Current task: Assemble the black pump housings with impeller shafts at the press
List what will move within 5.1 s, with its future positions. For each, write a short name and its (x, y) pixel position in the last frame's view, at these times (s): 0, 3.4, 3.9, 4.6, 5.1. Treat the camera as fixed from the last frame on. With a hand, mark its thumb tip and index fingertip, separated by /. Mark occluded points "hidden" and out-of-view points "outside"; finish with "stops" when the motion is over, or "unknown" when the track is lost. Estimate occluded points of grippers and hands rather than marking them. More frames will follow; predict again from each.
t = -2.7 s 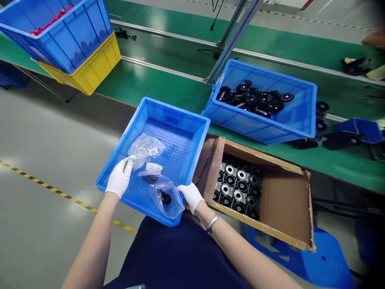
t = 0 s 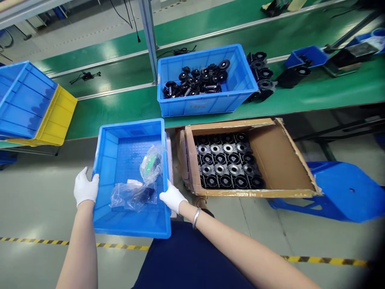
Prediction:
shallow blue plastic bin: (131, 177) (130, 162) stops
clear zip bag with black parts: (134, 197) (122, 200) (130, 216) (120, 208) (120, 202)
left hand: (100, 173)/(89, 168) (124, 206)/(124, 208) (127, 232)/(135, 221) (113, 226)/(118, 221) (111, 221)/(119, 215)
right hand: (162, 197)/(164, 180) (170, 186)/(172, 186) (140, 203)/(136, 206) (134, 195)/(123, 196) (135, 192)/(121, 191)

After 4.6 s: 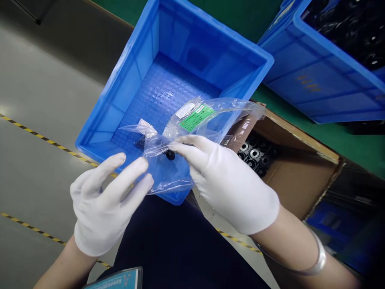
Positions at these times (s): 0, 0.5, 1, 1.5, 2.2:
clear zip bag with black parts: (167, 166) (178, 162) (184, 159) (181, 168) (179, 193)
left hand: (137, 178)/(153, 180) (141, 174)/(162, 176) (149, 170)/(168, 171) (151, 178)/(164, 180) (157, 202)/(169, 206)
right hand: (192, 157)/(167, 146) (206, 157)/(179, 140) (216, 152)/(187, 137) (210, 165)/(188, 146) (210, 196)/(189, 175)

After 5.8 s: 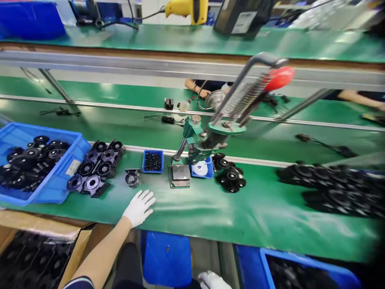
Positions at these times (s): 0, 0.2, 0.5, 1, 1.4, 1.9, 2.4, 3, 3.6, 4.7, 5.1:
bunch of black impellers: (232, 178) (232, 178) (232, 178) (232, 178) (232, 178) (232, 178) (232, 178) (232, 178) (233, 181) (243, 188) (243, 188)
left hand: (151, 211)/(156, 201) (151, 203)/(154, 194) (153, 192)/(154, 183) (154, 192)/(155, 184) (154, 192)/(155, 184) (154, 192)/(155, 184) (153, 193)/(154, 186) (159, 199)/(158, 191) (160, 199)/(160, 192) (157, 194)/(158, 190) (156, 195)/(158, 191)
right hand: (200, 279)/(197, 278) (200, 238)/(193, 229) (181, 209)/(174, 201) (182, 210)/(175, 203) (182, 209)/(175, 203) (183, 210)/(176, 203) (182, 209)/(176, 200) (213, 196)/(215, 187) (236, 182)/(243, 180) (223, 167)/(226, 163) (227, 168)/(225, 162)

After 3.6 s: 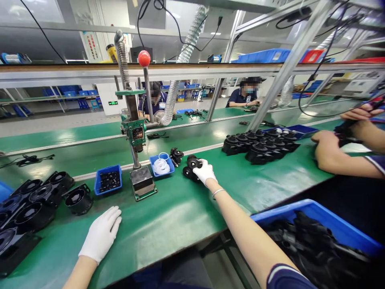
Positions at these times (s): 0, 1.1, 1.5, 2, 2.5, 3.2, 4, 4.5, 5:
black impeller with shaft: hidden (177, 154) (180, 156) (195, 158) (169, 179) (139, 196) stops
bunch of black impellers: (193, 169) (203, 170) stops
left hand: (120, 221)/(120, 214) (116, 218)/(118, 211) (114, 218)/(117, 212) (114, 218)/(117, 210) (150, 207)/(145, 190) (138, 201)/(137, 196) (137, 203)/(137, 197) (139, 205)/(138, 198) (137, 201)/(137, 197)
right hand: (195, 167)/(199, 163) (175, 155)/(176, 151) (181, 157)/(178, 153) (191, 151)/(191, 150) (165, 174)/(165, 171) (144, 192)/(141, 189) (145, 189)/(141, 189) (144, 189)/(141, 191) (144, 190)/(141, 196)

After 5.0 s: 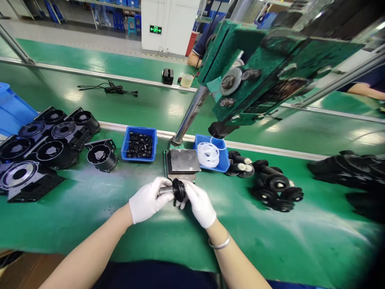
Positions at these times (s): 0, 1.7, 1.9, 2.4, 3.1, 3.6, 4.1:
black impeller with shaft: (176, 190) (175, 210) (172, 207) (173, 206) (174, 205) stops
small black bushing cap: hidden hidden hidden hidden (145, 138) (149, 173) (147, 174)
left hand: (171, 195)/(171, 186) (169, 219)/(169, 209) (169, 216)/(168, 207) (141, 141)/(145, 138) (148, 142)/(140, 139) (159, 174)/(153, 173) (147, 159)/(150, 172)
right hand: (184, 184)/(175, 184) (184, 218)/(181, 206) (183, 216)/(180, 205) unknown

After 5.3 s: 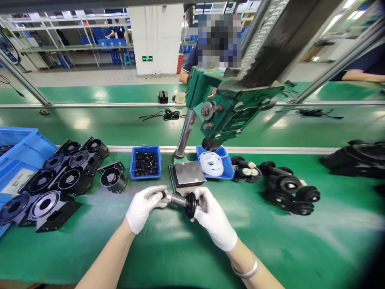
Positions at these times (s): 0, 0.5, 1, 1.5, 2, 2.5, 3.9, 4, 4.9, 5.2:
black pump housing: (113, 177) (113, 177) (113, 177) (113, 177) (113, 177) (113, 177) (129, 204) (131, 207) (147, 235) (158, 242)
black impeller with shaft: (185, 204) (179, 204) (181, 202) (182, 203) (186, 206) (192, 209) (198, 210) (202, 211) (191, 238) (188, 238)
small black bushing cap: (164, 195) (161, 198) (164, 194) (166, 195) (169, 195) (175, 199) (179, 201) (182, 202) (167, 233) hidden
left hand: (163, 193)/(165, 188) (162, 191)/(164, 195) (166, 196)/(162, 179) (167, 200)/(165, 182) (178, 204)/(173, 201) (180, 205)/(173, 208) (135, 210)/(136, 200) (138, 214)/(138, 207) (129, 224)/(138, 214) (159, 248)/(162, 227)
right hand: (192, 207)/(196, 199) (190, 215)/(189, 208) (186, 207)/(189, 200) (190, 209)/(192, 201) (195, 215)/(196, 206) (201, 220)/(205, 211) (205, 215)/(208, 206) (214, 218)/(211, 207) (198, 244)/(206, 234) (197, 249)/(197, 234)

